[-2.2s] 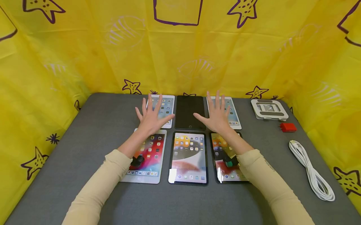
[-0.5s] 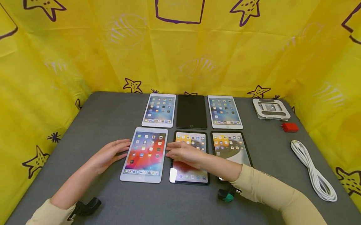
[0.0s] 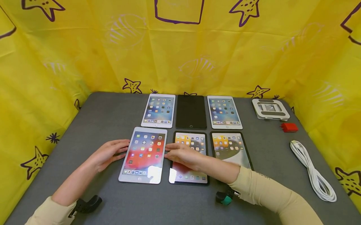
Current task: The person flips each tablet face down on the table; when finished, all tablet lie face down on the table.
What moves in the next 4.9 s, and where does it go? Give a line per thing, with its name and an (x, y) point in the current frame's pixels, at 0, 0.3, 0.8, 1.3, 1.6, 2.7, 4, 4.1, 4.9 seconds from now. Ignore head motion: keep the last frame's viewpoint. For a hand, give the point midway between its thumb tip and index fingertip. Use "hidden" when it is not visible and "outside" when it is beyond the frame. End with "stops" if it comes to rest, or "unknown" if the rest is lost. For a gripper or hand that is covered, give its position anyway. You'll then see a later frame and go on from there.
gold tablet with white bezel: (144, 154) (143, 153) (143, 151) (147, 148) (147, 149) (153, 148) (163, 147) (163, 148) (154, 153)
left hand: (126, 142) (125, 140) (127, 134) (139, 130) (141, 130) (153, 143) (168, 170) (168, 171) (164, 176)
right hand: (164, 151) (163, 152) (160, 152) (156, 149) (155, 128) (154, 117) (168, 120) (169, 122) (168, 132)

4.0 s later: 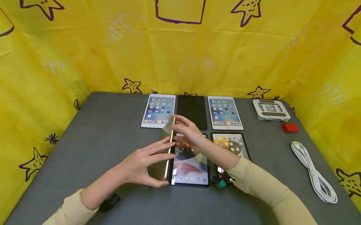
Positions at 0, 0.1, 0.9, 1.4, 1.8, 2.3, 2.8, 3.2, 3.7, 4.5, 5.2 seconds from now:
gold tablet with white bezel: (164, 149) (164, 149) (154, 154) (152, 154) stops
left hand: (169, 172) (169, 173) (165, 177) (163, 177) (163, 177) (163, 179) (163, 178) (163, 177) (173, 161) (170, 147) (168, 146)
right hand: (168, 121) (169, 123) (169, 132) (168, 133) (169, 132) (168, 132) (169, 132) (176, 129) (196, 134) (208, 148) unknown

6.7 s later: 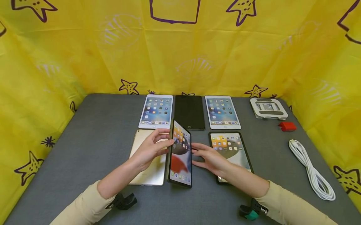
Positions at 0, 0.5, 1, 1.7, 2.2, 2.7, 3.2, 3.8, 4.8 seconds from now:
silver tablet with black bezel: (180, 154) (180, 153) (184, 153) (188, 152) (190, 152) (192, 153) (195, 152) (198, 153) (190, 157)
left hand: (170, 137) (173, 136) (180, 136) (186, 137) (188, 144) (195, 170) (200, 175) (205, 176) (203, 180)
right hand: (191, 149) (188, 150) (189, 142) (183, 120) (185, 121) (188, 121) (193, 121) (200, 122) (204, 133)

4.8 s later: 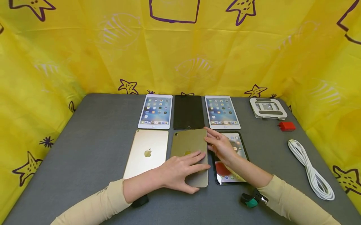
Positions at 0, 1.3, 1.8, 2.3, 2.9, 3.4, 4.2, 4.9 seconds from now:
left hand: (203, 180) (193, 179) unknown
right hand: (204, 133) (202, 140) (201, 142) (200, 144) (215, 138) (244, 142) (247, 147) (242, 148)

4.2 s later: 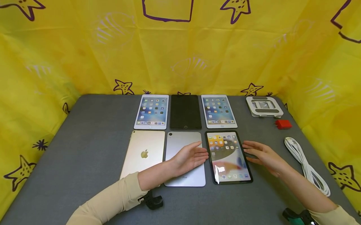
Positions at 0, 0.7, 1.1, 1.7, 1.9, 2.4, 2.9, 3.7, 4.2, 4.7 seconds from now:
gray tablet with black bezel: (228, 157) (223, 154) (216, 152) (212, 151) (211, 149) (216, 149) (217, 149) (218, 149) (219, 149) (222, 149)
left hand: (202, 147) (200, 145) (201, 145) (205, 143) (207, 141) (214, 141) (216, 141) (224, 154) (230, 174) (232, 172)
right hand: (244, 146) (238, 147) (228, 147) (218, 147) (215, 147) (214, 142) (212, 117) (212, 117) (214, 117) (218, 117)

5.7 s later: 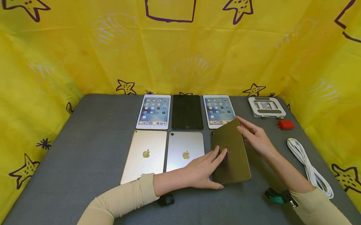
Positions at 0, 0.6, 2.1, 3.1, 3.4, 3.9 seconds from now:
right hand: (236, 122) (243, 128) (240, 137) (229, 128) (210, 124) (182, 124)

